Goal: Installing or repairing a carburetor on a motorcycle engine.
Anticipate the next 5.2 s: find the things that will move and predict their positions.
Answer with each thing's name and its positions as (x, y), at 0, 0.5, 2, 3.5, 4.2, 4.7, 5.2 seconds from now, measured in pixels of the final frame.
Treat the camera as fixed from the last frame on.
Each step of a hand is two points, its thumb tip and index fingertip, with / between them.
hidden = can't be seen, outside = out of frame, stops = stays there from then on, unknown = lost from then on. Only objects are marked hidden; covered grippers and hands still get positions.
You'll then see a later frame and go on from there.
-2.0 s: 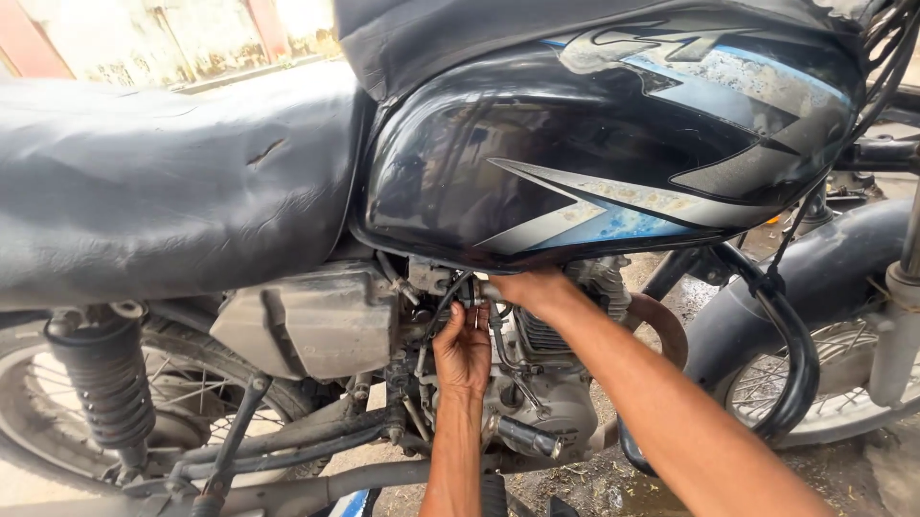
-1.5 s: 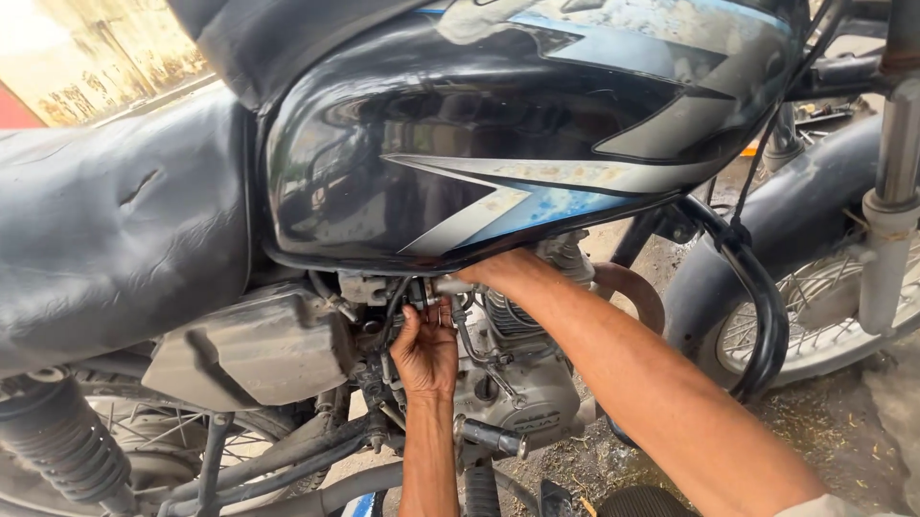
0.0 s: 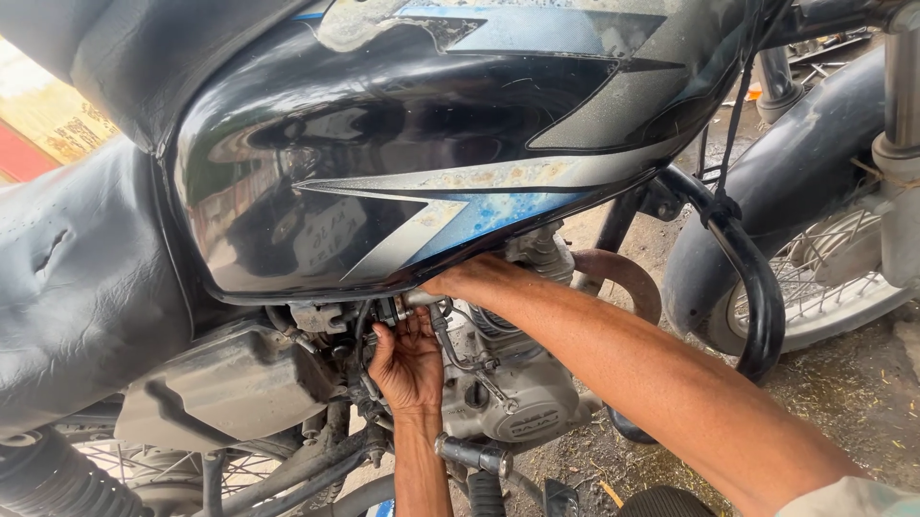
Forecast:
left hand: (376, 325)/(383, 310) (369, 333)/(375, 319) (359, 335)/(367, 331) (338, 320)/(355, 286) (373, 378)/(391, 363) (405, 502)/(392, 481) (408, 502)/(394, 480)
right hand: (383, 260)/(376, 259) (418, 289)/(418, 289) (414, 323)/(405, 289) (376, 299)/(355, 285) (393, 318)/(397, 322) (386, 323)/(384, 327) (497, 422)/(486, 405)

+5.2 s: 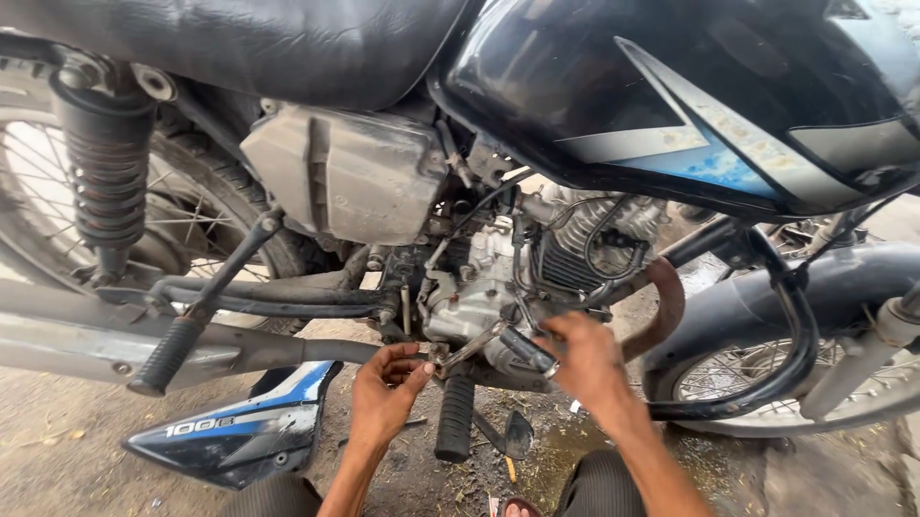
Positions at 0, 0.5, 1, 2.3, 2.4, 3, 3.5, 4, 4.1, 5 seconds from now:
small silver open-end wrench: (548, 335) (576, 266) (517, 226) (514, 239) (516, 235) (512, 236) (509, 238) hidden hidden hidden
right hand: (548, 346)/(542, 330) (565, 271)/(562, 270) (522, 234)/(523, 224) (520, 233)/(521, 230) (523, 227)/(526, 216) (526, 234)/(526, 230) (518, 225)/(522, 219) (528, 236)/(527, 231) (520, 235)/(525, 228) (536, 212)/(534, 209)

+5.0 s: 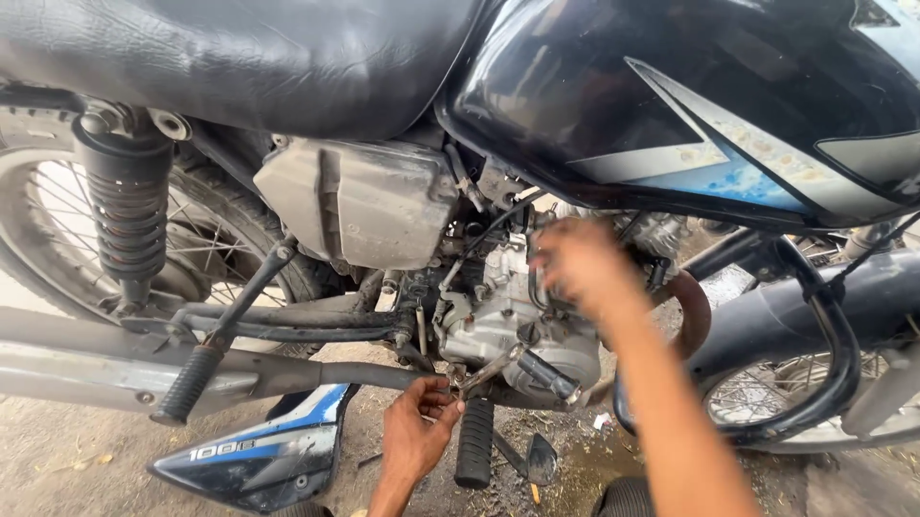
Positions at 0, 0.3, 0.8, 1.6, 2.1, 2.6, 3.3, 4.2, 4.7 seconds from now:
small silver open-end wrench: hidden hidden (517, 265) (523, 258) (518, 257) (516, 258) (523, 269) (556, 261) (517, 249)
right hand: (548, 227)/(545, 223) (536, 248)/(535, 235) (518, 245)/(528, 243) (533, 249)/(537, 241) (524, 239)/(535, 244) (529, 249)/(534, 233) (532, 241)/(531, 233) (545, 229)/(532, 234) (528, 246)/(532, 241)

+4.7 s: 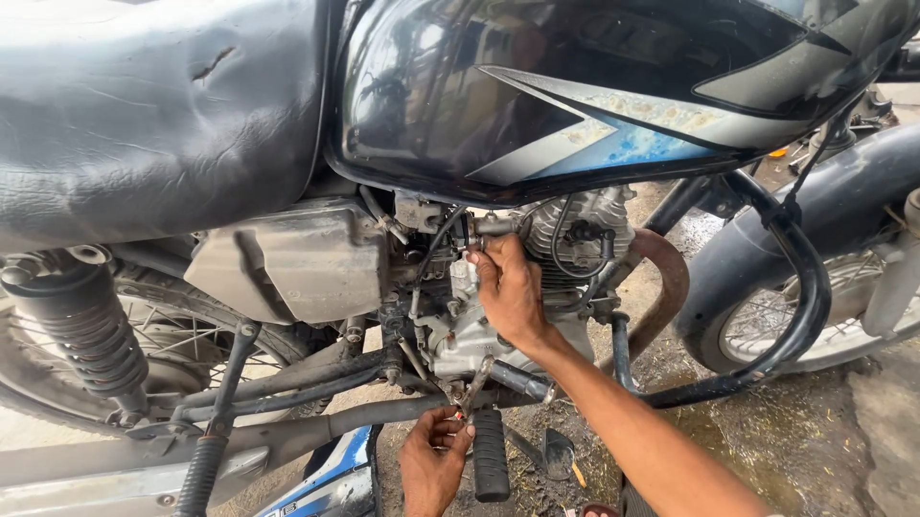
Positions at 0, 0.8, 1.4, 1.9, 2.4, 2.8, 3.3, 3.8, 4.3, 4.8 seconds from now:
small silver open-end wrench: (473, 260) (473, 260) (470, 267) (471, 271) (510, 261) (478, 271) (496, 250) (510, 259) (477, 275) (491, 253)
right hand: (483, 254)/(486, 248) (481, 256)/(486, 251) (475, 253)/(481, 250) (472, 250)/(480, 248) (489, 241)/(487, 245) (481, 249)/(484, 242) (492, 241)/(486, 244) (486, 233)/(484, 235) (481, 247)/(482, 240) (485, 238)/(483, 229)

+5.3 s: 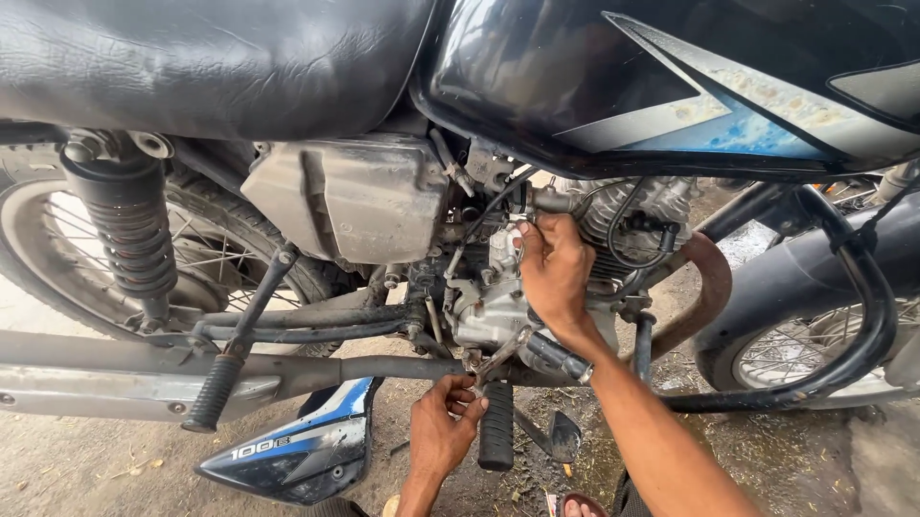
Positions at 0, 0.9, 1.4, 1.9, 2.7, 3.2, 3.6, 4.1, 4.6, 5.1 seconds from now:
small silver open-end wrench: (519, 246) (522, 240) (517, 241) (519, 252) (520, 242) (529, 234) (538, 234) (513, 242) (520, 240) (524, 243)

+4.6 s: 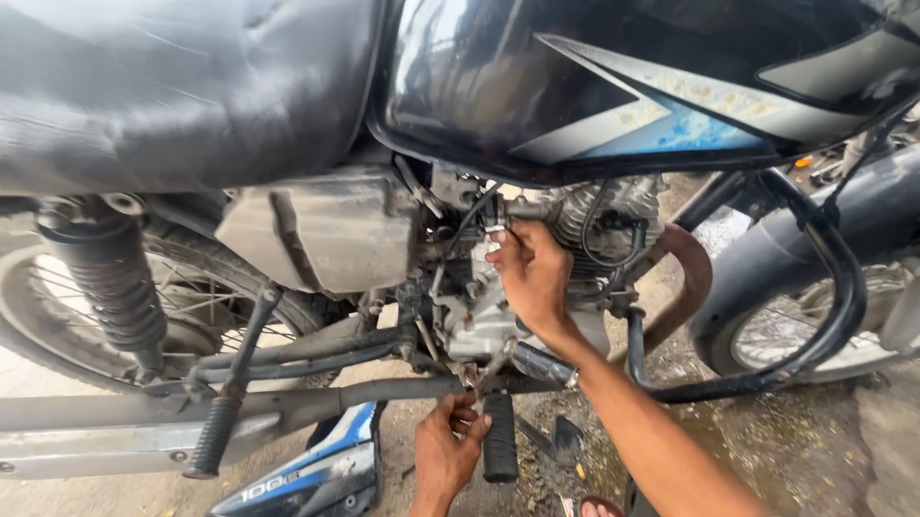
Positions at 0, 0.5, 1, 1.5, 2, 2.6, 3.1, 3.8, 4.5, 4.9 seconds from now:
small silver open-end wrench: (497, 248) (502, 250) (527, 253) (499, 262) (495, 258) (496, 253) (528, 252) (504, 249) (517, 268) (532, 261)
left hand: (484, 418)/(469, 400) (486, 419)/(472, 400) (487, 420)/(473, 401) (486, 425)/(474, 408) (485, 424)/(473, 406) (484, 421)/(470, 402) (483, 427)/(470, 409) (490, 425)/(477, 407) (480, 445)/(469, 427) (495, 295)/(495, 281)
right hand: (504, 240)/(499, 233) (507, 240)/(500, 236) (509, 225)/(505, 231) (508, 224)/(504, 223) (500, 235)/(499, 232) (498, 234)/(498, 233) (503, 232)/(503, 237) (508, 233)/(505, 224) (509, 247)/(509, 247) (542, 261)/(539, 267)

